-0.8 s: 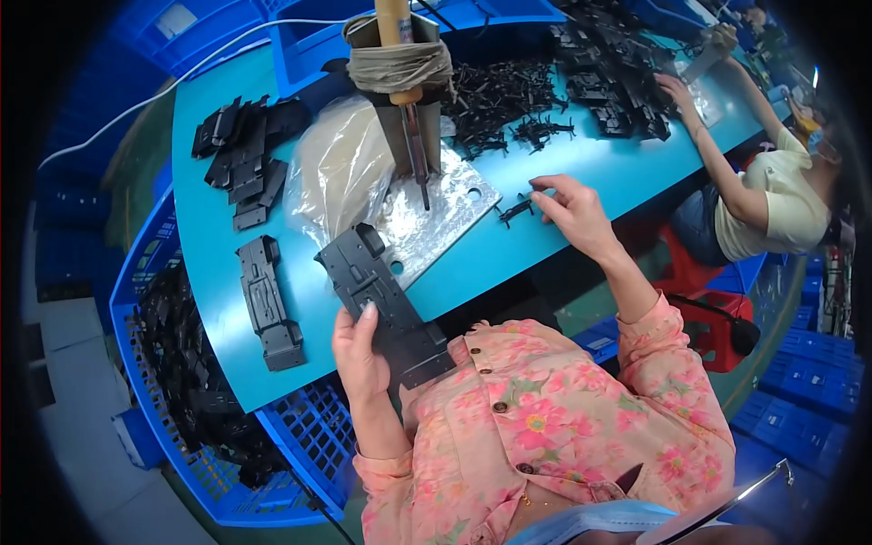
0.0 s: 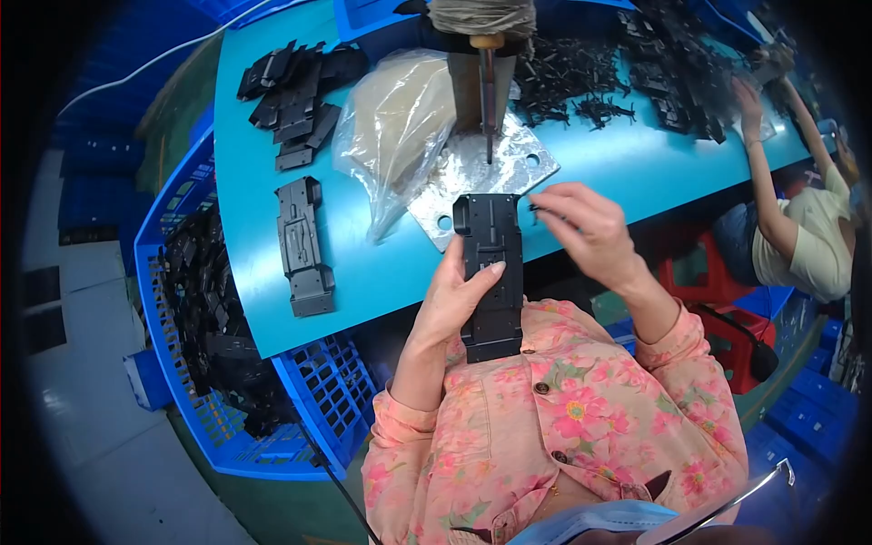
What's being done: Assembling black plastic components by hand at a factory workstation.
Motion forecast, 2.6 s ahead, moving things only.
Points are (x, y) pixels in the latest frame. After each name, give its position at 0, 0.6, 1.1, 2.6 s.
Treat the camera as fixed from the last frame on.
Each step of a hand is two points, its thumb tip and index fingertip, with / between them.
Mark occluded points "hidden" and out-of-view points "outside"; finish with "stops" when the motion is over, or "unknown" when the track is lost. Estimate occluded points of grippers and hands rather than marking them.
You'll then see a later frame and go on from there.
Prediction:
black plastic toy car chassis: (490, 275) (509, 281) (512, 281) (514, 275)
small black plastic axle piece: (535, 208) (517, 224) stops
left hand: (502, 266)/(489, 229) (522, 266)/(506, 216) (525, 266)/(510, 215) (528, 260)/(510, 204)
right hand: (551, 212)/(543, 195) (533, 229)/(524, 211) (538, 229)/(526, 208) (538, 221)/(533, 206)

